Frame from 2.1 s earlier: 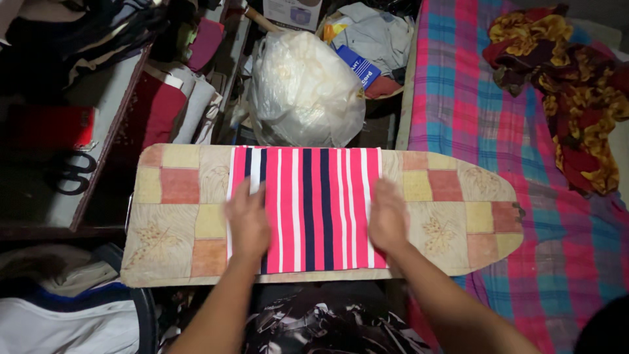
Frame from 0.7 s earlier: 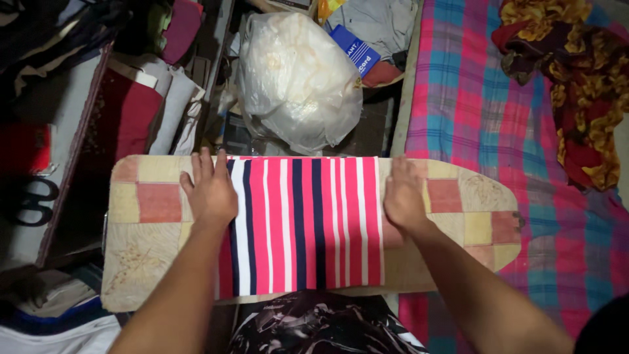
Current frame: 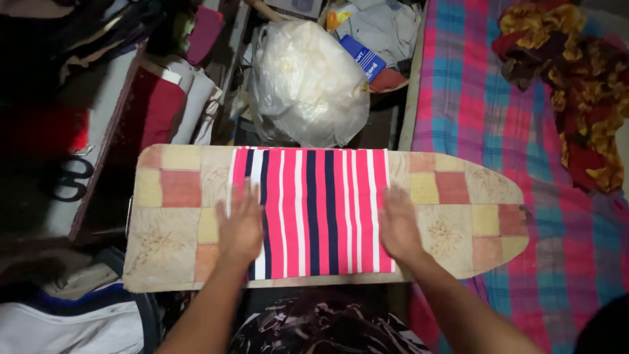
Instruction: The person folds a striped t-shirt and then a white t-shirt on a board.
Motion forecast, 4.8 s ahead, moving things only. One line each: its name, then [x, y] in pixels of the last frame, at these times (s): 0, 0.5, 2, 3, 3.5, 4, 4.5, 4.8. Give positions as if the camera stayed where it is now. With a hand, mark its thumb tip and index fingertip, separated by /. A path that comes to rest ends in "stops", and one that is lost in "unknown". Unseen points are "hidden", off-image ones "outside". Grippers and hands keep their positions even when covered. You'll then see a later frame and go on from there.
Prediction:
pink, white and navy striped t-shirt: [313, 212] [313, 212] [313, 212] [330, 205] [322, 219] [353, 238] [417, 318] outside
left hand: [251, 215]/[254, 183] [272, 231]/[286, 204] [374, 174]/[372, 147] [369, 148]/[369, 142] [382, 154]/[379, 153] [417, 159]/[415, 161] [476, 247]/[466, 249] [490, 306]/[479, 305]
right hand: [383, 210]/[383, 187] [313, 237]/[304, 214] [395, 250]/[402, 228] [379, 254]/[388, 260] [380, 261]/[385, 262] [413, 287]/[410, 287] outside outside

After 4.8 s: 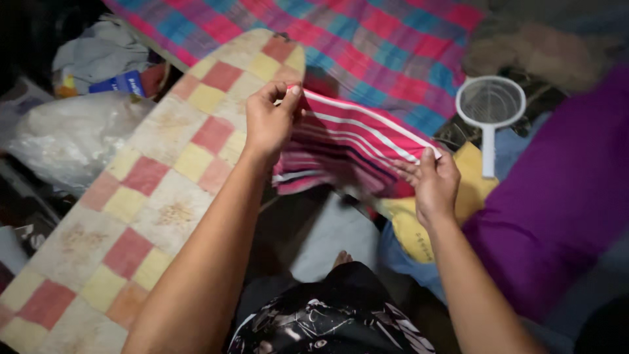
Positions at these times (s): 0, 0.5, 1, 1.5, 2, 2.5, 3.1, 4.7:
pink, white and navy striped t-shirt: [346, 152] [379, 195] [376, 209] [370, 203] [364, 126] [381, 63] [352, 118] [352, 118]
left hand: [297, 89]/[299, 98] [318, 164]/[323, 167] [317, 181]/[319, 184] [314, 169]/[318, 174] [316, 65]/[319, 73] [339, 29]/[338, 38] [348, 133]/[346, 135] [310, 230]/[309, 228]
right hand: [428, 151]/[419, 152] [442, 189]/[437, 184] [448, 204]/[439, 202] [443, 199]/[435, 198] [438, 102]/[430, 104] [432, 53]/[427, 55] [405, 145]/[405, 147] unknown

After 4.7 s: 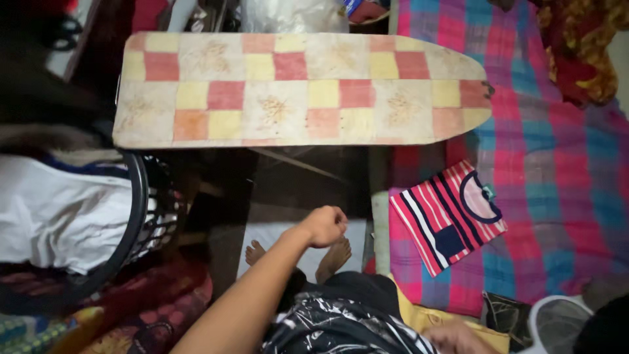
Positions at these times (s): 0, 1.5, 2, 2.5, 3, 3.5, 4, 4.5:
white t-shirt: [61, 216] [61, 216] [61, 216] [69, 216] [49, 213] outside [201, 156] [295, 180]
left hand: [344, 227]/[343, 225] [104, 217]/[106, 208] [32, 191]/[15, 179] [22, 188]/[19, 184] [15, 170]/[21, 176] [12, 89]/[30, 103] [140, 60]/[149, 78] [236, 213]/[228, 213]

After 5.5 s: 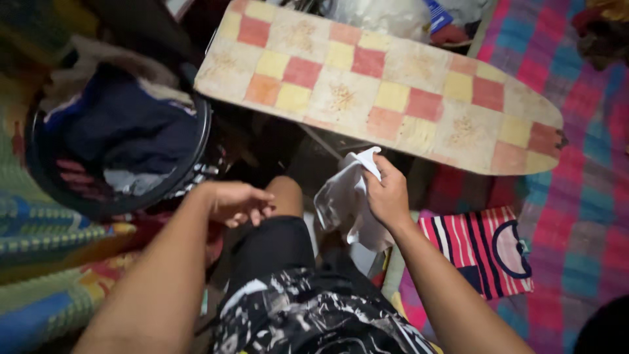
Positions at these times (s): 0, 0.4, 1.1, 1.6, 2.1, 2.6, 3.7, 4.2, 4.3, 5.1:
white t-shirt: [349, 199] [345, 185] [313, 181] [300, 185] [316, 172] [302, 170] [295, 178] [299, 190] [299, 192] [305, 177]
left hand: [270, 193]/[263, 209] [339, 174]/[338, 150] [315, 166]/[319, 156] [312, 156]/[318, 154] [292, 144]/[296, 143] [290, 173]/[289, 168] [315, 155]/[307, 146] [326, 163]/[322, 161] [325, 163]/[321, 161] [262, 139]/[253, 143]
right hand: [365, 170]/[361, 160] [349, 161]/[348, 151] [323, 168]/[332, 159] [330, 196]/[342, 188] [364, 187]/[370, 182] [334, 141]/[336, 135] [317, 145]/[321, 139] [321, 175]/[319, 161] [320, 178]/[322, 163] [366, 189]/[363, 198]

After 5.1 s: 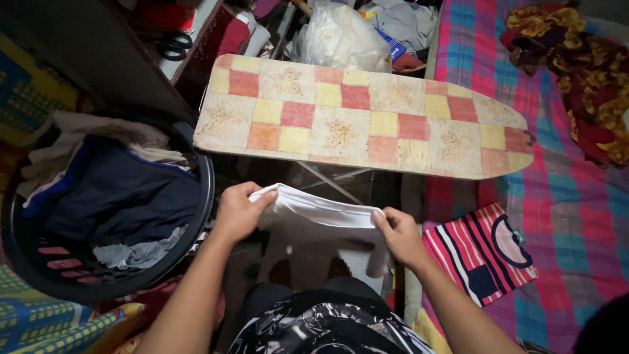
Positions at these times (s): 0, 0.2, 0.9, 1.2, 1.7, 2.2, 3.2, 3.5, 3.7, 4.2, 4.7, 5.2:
white t-shirt: [322, 220] [317, 224] [318, 241] [317, 236] [322, 251] [321, 228] [324, 248] [323, 258] [332, 223] [319, 248] [329, 218] [323, 275]
left hand: [274, 195]/[264, 199] [269, 208]/[254, 216] [278, 203]/[268, 208] [274, 230]/[268, 227] [270, 230]/[265, 229] [271, 227]/[263, 227] [271, 261]/[258, 266] [273, 239]/[262, 242] [280, 174]/[273, 174] [269, 275]/[262, 275] [275, 176]/[268, 176] [271, 258]/[262, 260]
right hand: [377, 217]/[375, 227] [369, 224]/[374, 236] [377, 220]/[375, 219] [381, 237]/[380, 237] [381, 230]/[381, 229] [382, 243]/[380, 238] [383, 267]/[391, 269] [384, 252]/[390, 254] [393, 193]/[399, 194] [380, 290]/[387, 295] [396, 197]/[402, 199] [386, 267]/[392, 266]

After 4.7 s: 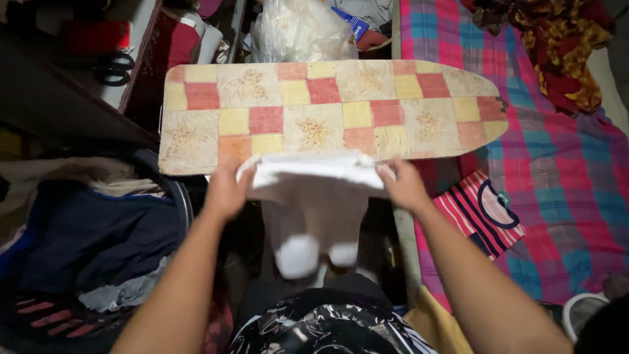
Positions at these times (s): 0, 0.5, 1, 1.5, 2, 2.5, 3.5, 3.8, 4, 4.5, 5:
white t-shirt: [314, 206] [318, 263] [317, 223] [320, 221] [313, 246] [309, 207] [317, 204] [307, 250] [316, 237] [309, 242] [320, 214]
left hand: [251, 173]/[244, 174] [263, 256]/[255, 259] [264, 241]/[255, 246] [258, 189]/[258, 192] [265, 286]/[259, 278] [263, 168]/[260, 176] [264, 209]/[256, 210] [259, 279]/[252, 282] [259, 209]/[252, 213] [254, 274]/[249, 273] [257, 172]/[255, 164]
right hand: [379, 173]/[385, 174] [379, 244]/[386, 242] [375, 232]/[386, 231] [382, 182]/[389, 181] [381, 271]/[390, 271] [382, 169]/[387, 169] [379, 203]/[386, 201] [374, 268]/[379, 269] [375, 208]/[380, 203] [374, 255]/[382, 248] [383, 173]/[391, 172]

